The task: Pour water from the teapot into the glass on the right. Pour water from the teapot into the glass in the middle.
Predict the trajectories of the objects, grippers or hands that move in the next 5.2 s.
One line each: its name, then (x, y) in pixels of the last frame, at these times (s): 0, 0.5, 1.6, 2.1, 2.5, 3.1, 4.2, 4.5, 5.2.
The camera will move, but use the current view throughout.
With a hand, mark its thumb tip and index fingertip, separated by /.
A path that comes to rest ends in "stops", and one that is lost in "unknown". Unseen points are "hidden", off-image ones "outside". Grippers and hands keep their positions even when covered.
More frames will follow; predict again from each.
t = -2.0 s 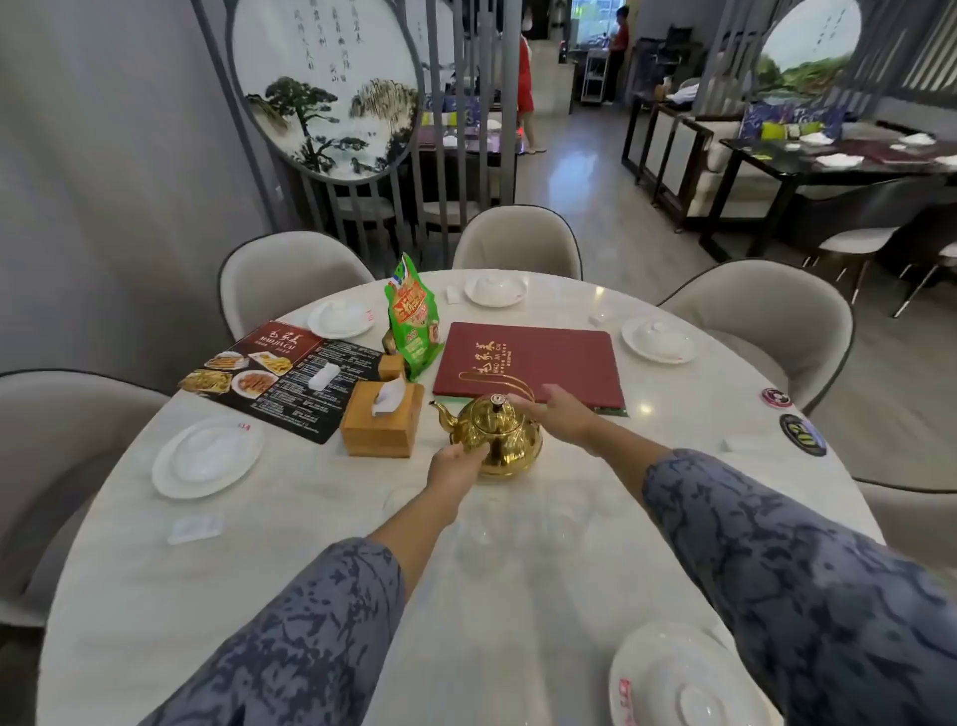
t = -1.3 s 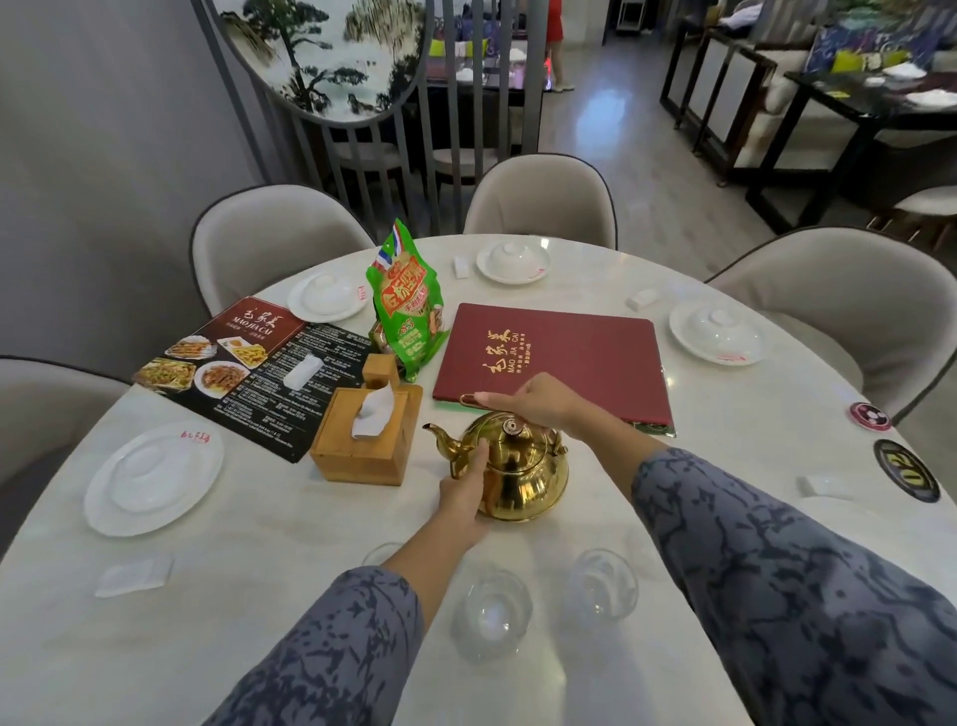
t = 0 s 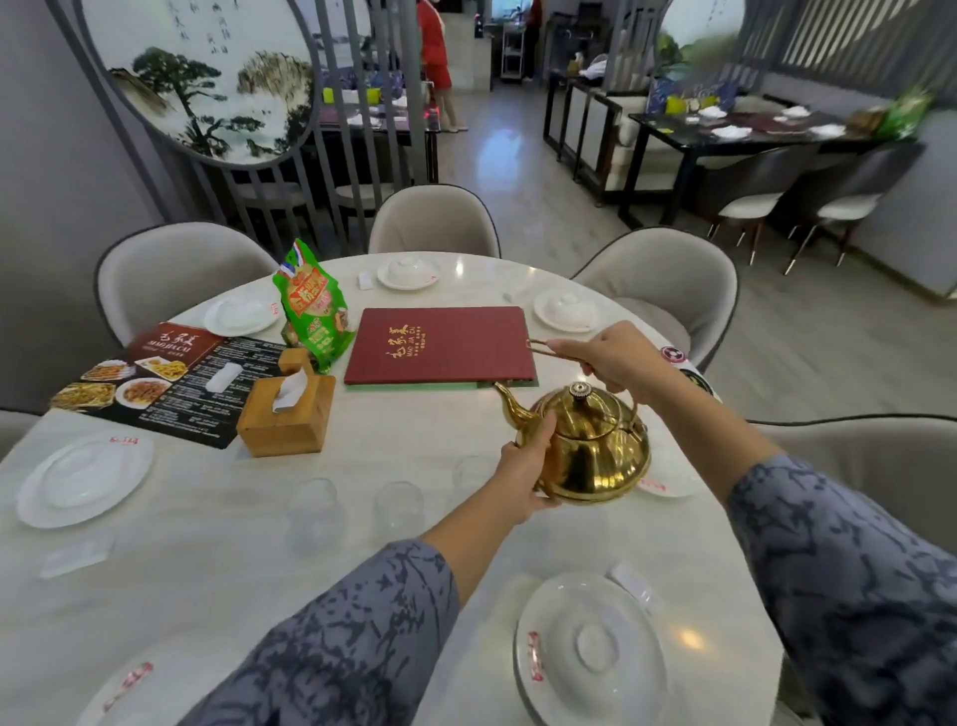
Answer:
golden teapot: (586, 445) (628, 468) (629, 458) (633, 452) (638, 452) (637, 451) (624, 478) (623, 462) (583, 503)
left hand: (556, 408)/(538, 444) (612, 424)/(581, 464) (614, 421)/(610, 460) (617, 413)/(610, 452) (621, 410)/(615, 448) (620, 412)/(618, 448) (620, 439)/(591, 475) (611, 418)/(578, 453) (566, 464)/(560, 498)
right hand: (545, 341)/(584, 373) (592, 379)/(606, 407) (576, 380)/(581, 391) (578, 377)/(583, 384) (580, 375)/(586, 382) (579, 373)/(586, 381) (582, 392)/(592, 415) (584, 367)/(590, 393) (529, 405)/(535, 425)

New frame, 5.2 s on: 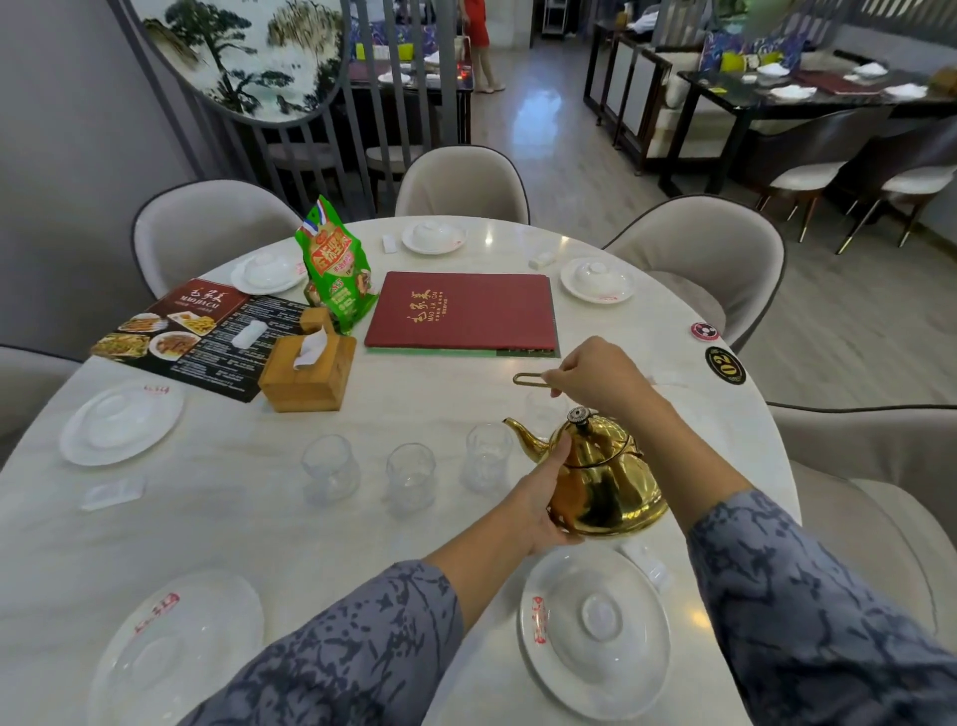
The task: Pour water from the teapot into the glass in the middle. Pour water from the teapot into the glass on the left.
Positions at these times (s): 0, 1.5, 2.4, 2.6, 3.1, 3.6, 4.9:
golden teapot: (598, 475) (603, 466) (607, 468) (608, 467) (601, 473) (590, 482) (484, 523)
left hand: (582, 435)/(575, 469) (576, 423)/(587, 460) (581, 424)/(591, 461) (581, 423)/(590, 462) (578, 431)/(578, 470) (581, 440)/(558, 472) (458, 473)/(476, 509)
right hand: (547, 372)/(553, 393) (536, 379)/(539, 383) (540, 381)/(547, 381) (542, 380)/(549, 381) (537, 379)/(548, 383) (543, 382)/(553, 404) (427, 413)/(433, 423)

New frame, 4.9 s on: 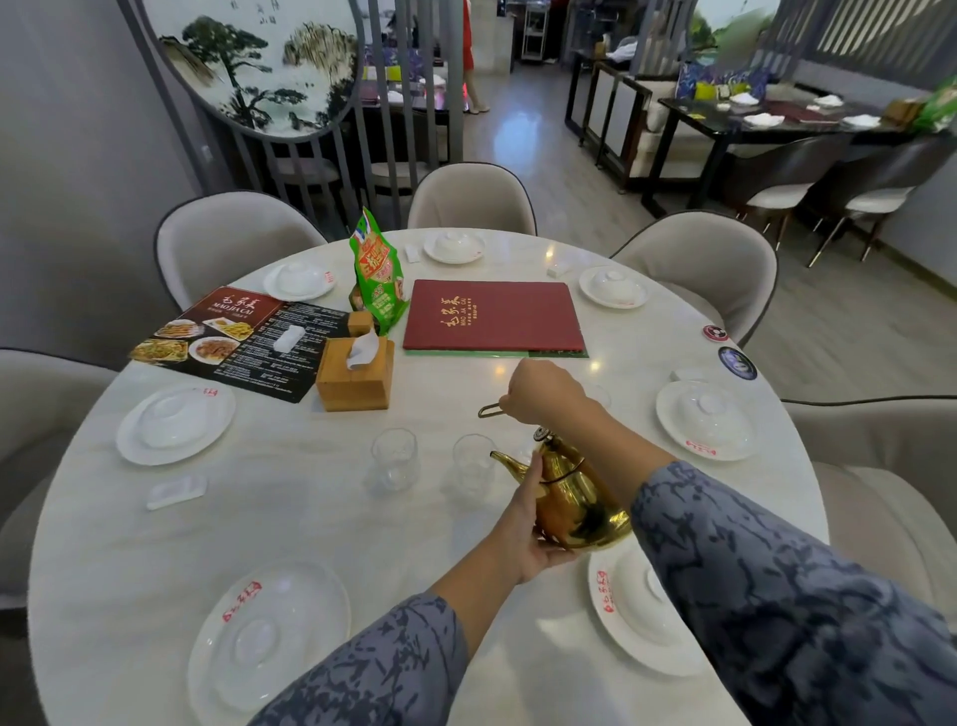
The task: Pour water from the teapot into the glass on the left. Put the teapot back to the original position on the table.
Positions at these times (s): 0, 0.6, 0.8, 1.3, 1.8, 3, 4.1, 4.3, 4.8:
golden teapot: (573, 495) (578, 478) (580, 476) (582, 477) (577, 483) (563, 493) (489, 470) (483, 466) (481, 454)
left hand: (550, 450)/(553, 487) (550, 433)/(562, 474) (551, 431)/(563, 472) (555, 431)/(566, 476) (555, 440)/(560, 479) (544, 444)/(525, 479) (455, 429)/(463, 477) (449, 424)/(461, 473) (446, 416)/(465, 463)
right hand: (512, 398)/(524, 406) (511, 380)/(518, 380) (511, 378)/(517, 375) (516, 379)/(522, 379) (514, 387)/(523, 392) (527, 393)/(543, 420) (402, 387)/(420, 385) (400, 385)/(419, 381) (407, 374)/(413, 365)

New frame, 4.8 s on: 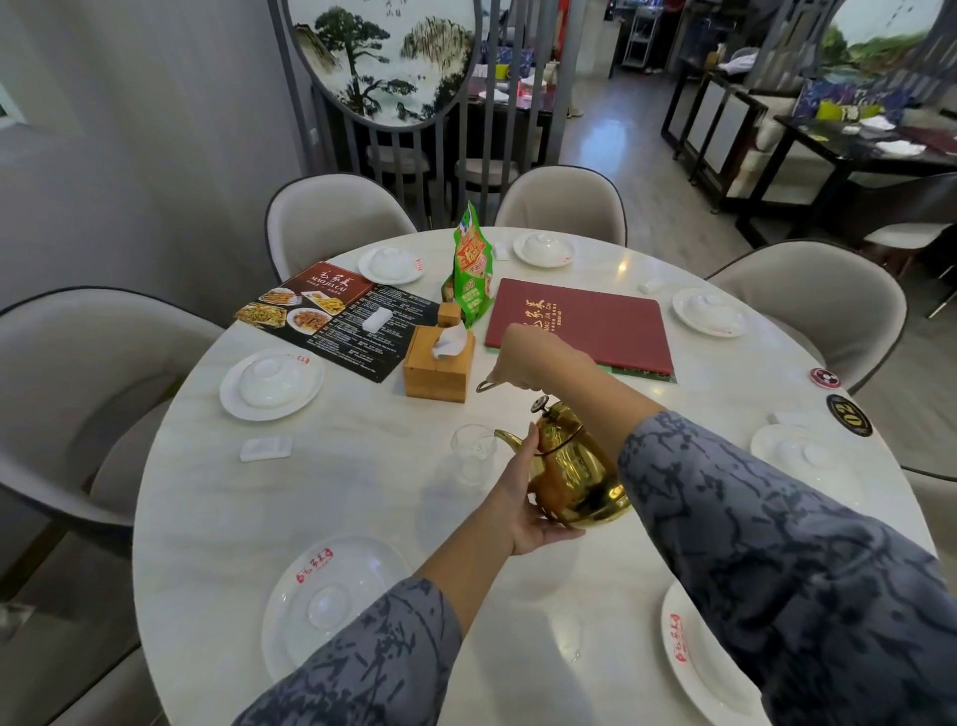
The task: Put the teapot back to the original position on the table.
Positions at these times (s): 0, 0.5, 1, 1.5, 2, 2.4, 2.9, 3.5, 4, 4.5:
golden teapot: (574, 469) (580, 468) (580, 473) (576, 479) (575, 482) (596, 478) (605, 401) (580, 379) (572, 377) (572, 377)
left hand: (545, 423)/(550, 474) (550, 421)/(555, 471) (551, 427)/(550, 477) (550, 433)/(547, 483) (551, 436)/(541, 481) (573, 431)/(552, 467) (604, 359)/(543, 391) (581, 353)/(545, 382) (574, 358)/(542, 382) (560, 370)/(541, 389)
right hand: (508, 374)/(519, 367) (509, 373)/(524, 365) (509, 378)/(526, 374) (505, 384)/(523, 378) (509, 382)/(534, 383) (543, 364)/(565, 390) (596, 301)/(632, 334) (580, 305)/(584, 331) (569, 319)/(571, 336) (571, 319)/(571, 325)

